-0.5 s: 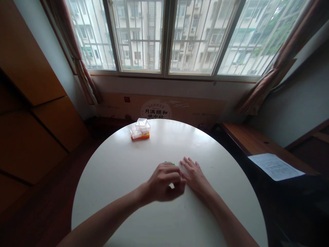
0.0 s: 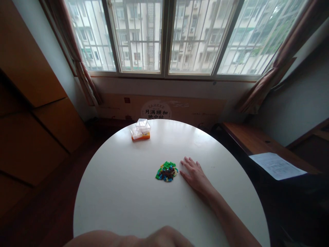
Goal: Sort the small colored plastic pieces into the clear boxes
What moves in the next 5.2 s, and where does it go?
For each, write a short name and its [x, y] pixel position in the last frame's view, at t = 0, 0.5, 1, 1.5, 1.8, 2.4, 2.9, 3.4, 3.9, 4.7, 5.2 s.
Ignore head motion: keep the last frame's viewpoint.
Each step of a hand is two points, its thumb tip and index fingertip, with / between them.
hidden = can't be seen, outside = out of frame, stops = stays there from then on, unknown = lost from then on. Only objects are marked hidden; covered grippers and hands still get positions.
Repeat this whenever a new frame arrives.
clear plastic hinged box: [143, 125] [143, 125] [143, 125] [152, 123] [160, 145] [161, 146] [162, 146] [166, 148] [171, 148] [165, 144] [173, 142]

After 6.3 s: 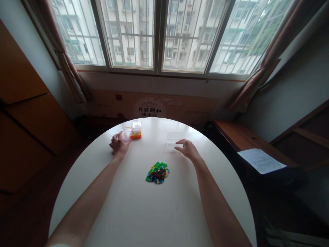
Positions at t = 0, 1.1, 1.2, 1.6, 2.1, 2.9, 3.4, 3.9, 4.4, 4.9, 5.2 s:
clear plastic hinged box: [174, 141] [176, 140] [176, 140] [176, 140] [176, 140] [176, 140] [176, 140] [176, 140] [176, 140] [186, 139] [190, 139]
clear plastic hinged box: [123, 139] [151, 146] [151, 146] [152, 147] [161, 146] [154, 142] [155, 142] [158, 143] [158, 144] [171, 140] [175, 140]
left hand: [130, 139]/[122, 132] [153, 147]/[151, 138] [154, 148]/[151, 138] [154, 150]/[151, 138] [157, 156]/[159, 144] [151, 147]/[148, 137] [150, 149]/[150, 144] stops
right hand: [176, 147]/[175, 144] [156, 149]/[151, 143] [156, 149]/[151, 144] [158, 148]/[152, 144] [166, 138]/[162, 135] [169, 144]/[169, 139] [171, 147]/[168, 148] [168, 148]/[165, 147] [161, 153]/[163, 147] [174, 148]/[176, 145] [178, 148]/[180, 144]

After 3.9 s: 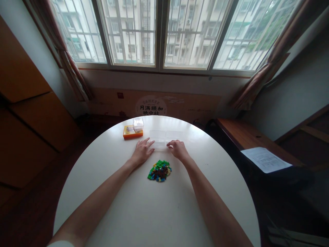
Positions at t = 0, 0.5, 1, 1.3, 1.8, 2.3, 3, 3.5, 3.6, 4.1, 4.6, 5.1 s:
clear plastic hinged box: [177, 137] [177, 137] [189, 137] [192, 137] [193, 140] stops
clear plastic hinged box: [159, 141] [160, 142] [173, 138] [176, 138] stops
clear plastic hinged box: [138, 123] [138, 123] [138, 123] [138, 123] [138, 123] [138, 123] [148, 144] [150, 145] [150, 145] [153, 142] [152, 144] [149, 144]
left hand: [154, 149]/[154, 141] [154, 148]/[153, 140] [153, 148]/[153, 141] [152, 148]/[153, 141] [148, 138]/[147, 128] [144, 124]/[138, 118] [148, 146]/[145, 137] [151, 150]/[148, 138] [151, 150]/[149, 138] [155, 154]/[154, 140] [151, 146]/[149, 137] [151, 147]/[150, 139]
right hand: [169, 146]/[166, 145] [163, 152]/[165, 145] [176, 146]/[178, 143] [180, 146]/[182, 143] [182, 134]/[183, 131] [183, 132]/[185, 124] [156, 149]/[152, 141] [154, 150]/[149, 142] [154, 150]/[149, 142] [158, 137]/[152, 140] [155, 148]/[153, 141] [154, 147]/[150, 142]

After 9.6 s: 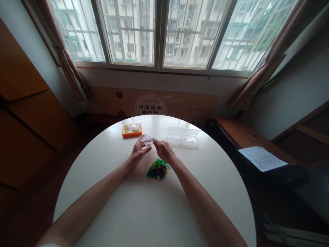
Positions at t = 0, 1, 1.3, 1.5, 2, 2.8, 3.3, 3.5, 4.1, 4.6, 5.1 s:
clear plastic hinged box: [147, 142] [150, 139] [151, 139] [154, 140] [156, 140] [160, 138] [161, 138] stops
small clear box with label: [136, 127] [136, 127] [136, 127] [136, 127] [136, 127] [136, 127] [136, 127] [136, 127] [136, 127] [137, 128] [147, 141]
left hand: [151, 147]/[145, 135] [152, 147]/[146, 140] [152, 146]/[146, 139] [151, 147]/[148, 140] [154, 151]/[155, 143] [153, 151]/[154, 142] [152, 150]/[153, 141] [152, 150]/[153, 141] [146, 137]/[146, 128] [141, 131]/[141, 129] [149, 145]/[143, 134]
right hand: [155, 144]/[151, 139] [158, 140]/[156, 140] [156, 145]/[154, 146] [160, 145]/[158, 146] [162, 145]/[158, 144] [165, 146]/[160, 140] [165, 145]/[162, 140] [166, 144]/[163, 139] [167, 142]/[163, 137] [167, 142]/[163, 137] [153, 144]/[151, 136]

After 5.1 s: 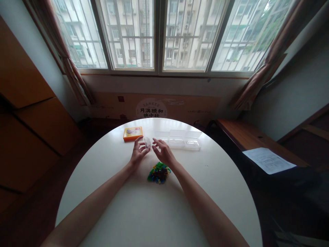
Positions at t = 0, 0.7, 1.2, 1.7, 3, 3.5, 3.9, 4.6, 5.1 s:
small clear box with label: [147, 144] [150, 147] [151, 146] [159, 150] [146, 140] stops
orange box: [133, 134] [133, 134] [133, 134] [133, 134] [133, 134] [133, 134] [133, 133] [129, 136] [122, 145]
left hand: [149, 148]/[143, 137] [154, 152]/[149, 138] [153, 153]/[150, 140] [156, 160]/[156, 154] [147, 151]/[148, 143] [148, 150]/[150, 142] [139, 137]/[139, 131] [134, 144]/[132, 139] [131, 143]/[123, 142]
right hand: [154, 147]/[151, 138] [152, 150]/[148, 143] [157, 146]/[153, 141] [163, 136]/[159, 139] [167, 144]/[163, 140] stops

